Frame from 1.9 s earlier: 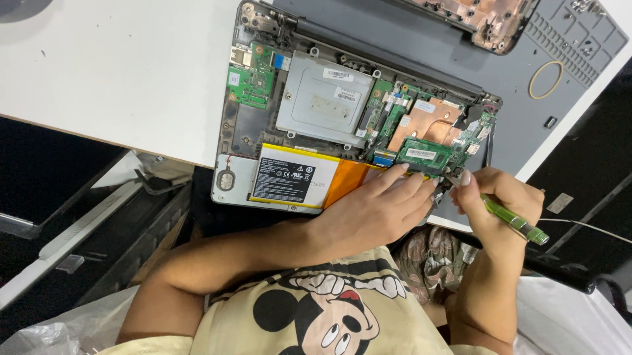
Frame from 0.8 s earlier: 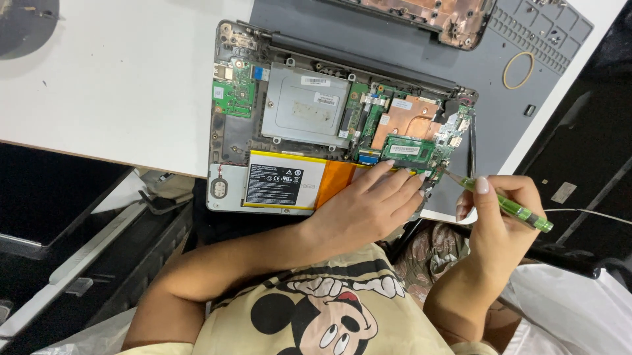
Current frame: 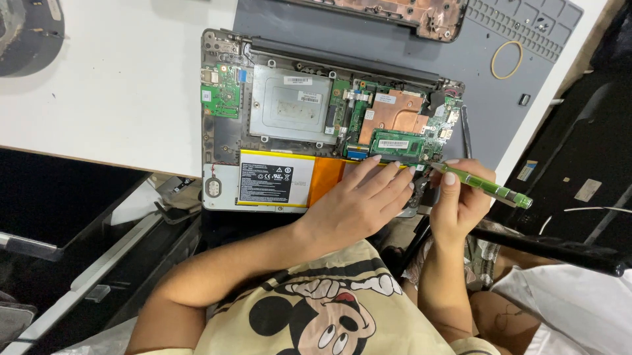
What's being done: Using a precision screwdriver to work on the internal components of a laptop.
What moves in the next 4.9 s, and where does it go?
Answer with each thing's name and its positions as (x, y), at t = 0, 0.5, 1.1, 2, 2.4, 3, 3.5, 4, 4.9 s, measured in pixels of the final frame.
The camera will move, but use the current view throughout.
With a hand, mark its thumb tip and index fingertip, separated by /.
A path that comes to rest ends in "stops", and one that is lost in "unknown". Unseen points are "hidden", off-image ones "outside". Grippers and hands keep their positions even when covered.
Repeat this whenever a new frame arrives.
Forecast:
green precision screwdriver: (484, 185) (475, 190) (475, 194) (571, 164) (624, 71) (592, 44) (595, 47) (578, 142) (437, 204)
left hand: (399, 202)/(413, 186) (401, 203)/(411, 185) (399, 199)/(408, 185) (406, 211)/(415, 188) (410, 213)/(419, 190) (407, 211)/(416, 189) (408, 212)/(417, 190) (405, 206)/(415, 188) (425, 247)/(428, 246)
right hand: (455, 171)/(451, 163) (441, 171)/(449, 169) (440, 150)/(442, 183) (547, 129)/(548, 132) (614, 42)/(602, 39) (576, 19)/(562, 32) (583, 22)/(568, 29) (568, 129)/(543, 131) (437, 208)/(415, 213)

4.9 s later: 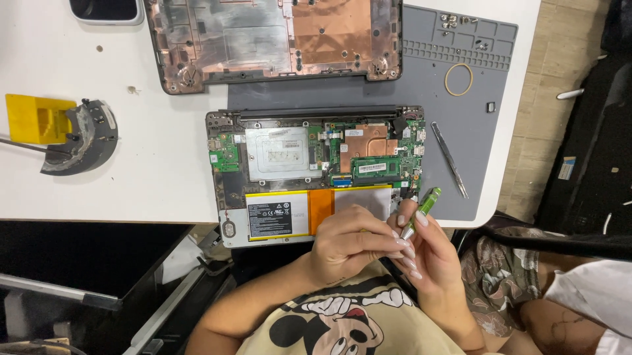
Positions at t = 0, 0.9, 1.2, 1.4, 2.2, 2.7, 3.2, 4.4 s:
green precision screwdriver: (421, 213) (461, 254) (459, 254) (457, 254) (457, 253) (449, 256) (482, 222) (467, 190)
left hand: (399, 249)/(400, 248) (389, 239)/(383, 231) (387, 237)/(382, 229) (386, 234)/(381, 229) (388, 232)/(383, 228) (384, 226)/(383, 224) (390, 219)/(390, 213) (401, 228)/(405, 195)
right hand: (421, 216)/(404, 225) (427, 247)/(424, 238) (427, 249)/(424, 238) (425, 247)/(422, 237) (423, 245)/(422, 236) (414, 244)/(419, 237) (451, 211)/(457, 199) (433, 177)/(439, 178)

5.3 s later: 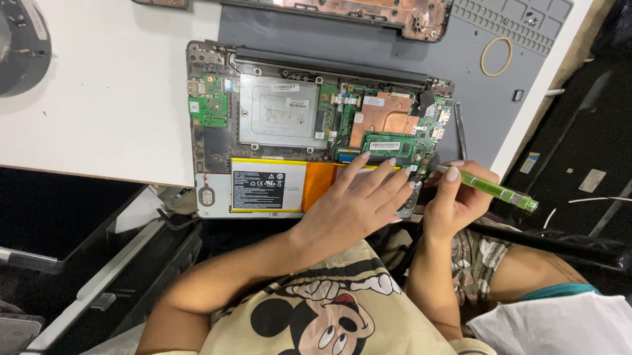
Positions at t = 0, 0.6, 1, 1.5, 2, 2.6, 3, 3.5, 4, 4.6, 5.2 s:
green precision screwdriver: (486, 187) (476, 191) (489, 190) (488, 201) (476, 239) (480, 254) (480, 258) (480, 257) (481, 253) (494, 195) (487, 189)
left hand: (402, 214)/(415, 183) (400, 214)/(411, 182) (399, 213)/(410, 182) (404, 212)/(406, 196) (414, 226)/(414, 214) (412, 225)/(408, 222) (405, 222)/(407, 223) (408, 220)/(407, 222) (411, 219)/(408, 218) (406, 206)/(416, 187) (403, 209)/(414, 186)
right hand: (454, 169)/(455, 166) (442, 175)/(448, 163) (453, 175)/(453, 164) (459, 190)/(456, 177) (452, 235)/(445, 221) (447, 247)/(439, 236) (444, 249)/(438, 235) (444, 249)/(438, 235) (448, 247)/(439, 233) (462, 181)/(459, 171) (452, 174)/(449, 167)

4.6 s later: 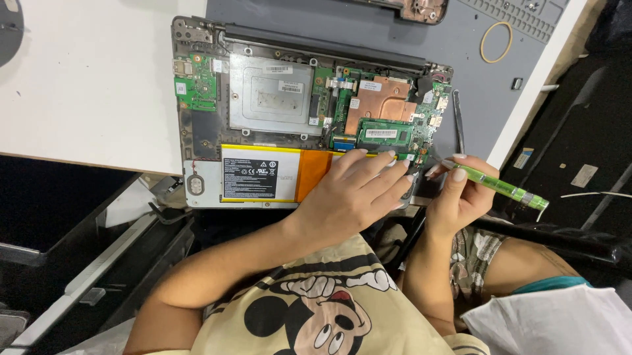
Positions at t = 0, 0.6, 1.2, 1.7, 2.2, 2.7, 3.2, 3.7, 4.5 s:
green precision screwdriver: (493, 183) (486, 177) (480, 177) (515, 179) (498, 178) (474, 176) (477, 177) (481, 168) (480, 173)
left hand: (403, 194)/(414, 175) (400, 197)/(412, 174) (405, 197)/(411, 174) (520, 194)/(507, 177) (516, 192)/(517, 184) (428, 198)/(431, 194) (406, 186)/(414, 173) stops
right hand: (461, 169)/(457, 159) (450, 162)/(447, 155) (441, 153)/(450, 158) (457, 150)/(449, 157) (459, 156)/(451, 171) (445, 163)/(457, 164) (445, 154)/(470, 166) (444, 160)/(459, 156) (449, 164)/(457, 157)

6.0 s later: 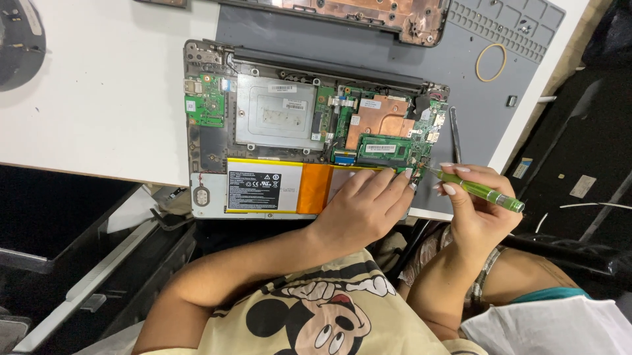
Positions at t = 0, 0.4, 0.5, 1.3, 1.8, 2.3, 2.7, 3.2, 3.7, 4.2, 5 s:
left hand: (406, 196)/(408, 188) (405, 195)/(409, 189) (406, 196)/(408, 189) (406, 193)/(408, 188) (404, 196)/(409, 188) (408, 196)/(416, 187) (407, 196)/(415, 186) (407, 196)/(417, 184) (405, 190)/(412, 181) (409, 183)/(411, 177) (414, 182)/(413, 174)
right hand: (450, 180)/(461, 175) (445, 174)/(469, 188) (449, 176)/(469, 180) (448, 180)/(461, 176) (450, 176)/(471, 170) (448, 181)/(455, 172) (440, 173)/(465, 179) (450, 186)/(452, 171) (436, 183)/(459, 180) (448, 186)/(451, 180) (449, 184)/(457, 175)

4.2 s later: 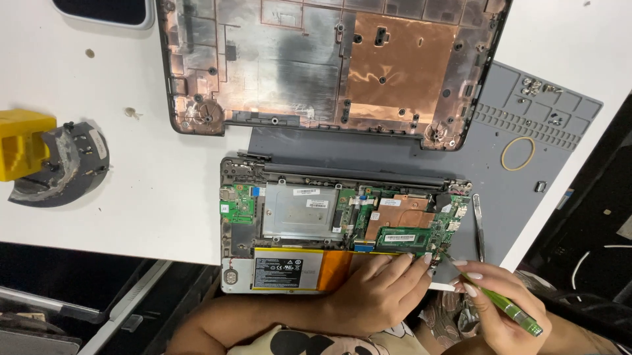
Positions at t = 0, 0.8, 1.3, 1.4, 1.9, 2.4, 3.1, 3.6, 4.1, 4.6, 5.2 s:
green precision screwdriver: (497, 299) (500, 295) (491, 298) (495, 301) (486, 287) (494, 293) (494, 294) (495, 298) (493, 291) (495, 290) (499, 293)
right hand: (466, 285)/(468, 281) (466, 283)/(475, 276) (456, 289)/(478, 281) (461, 291)/(481, 281) (445, 270)/(475, 272) (477, 291)/(484, 277) (477, 291)/(485, 279) (470, 290)/(484, 287) (465, 276)/(492, 283) (456, 274)/(476, 273) (472, 285)/(493, 272)

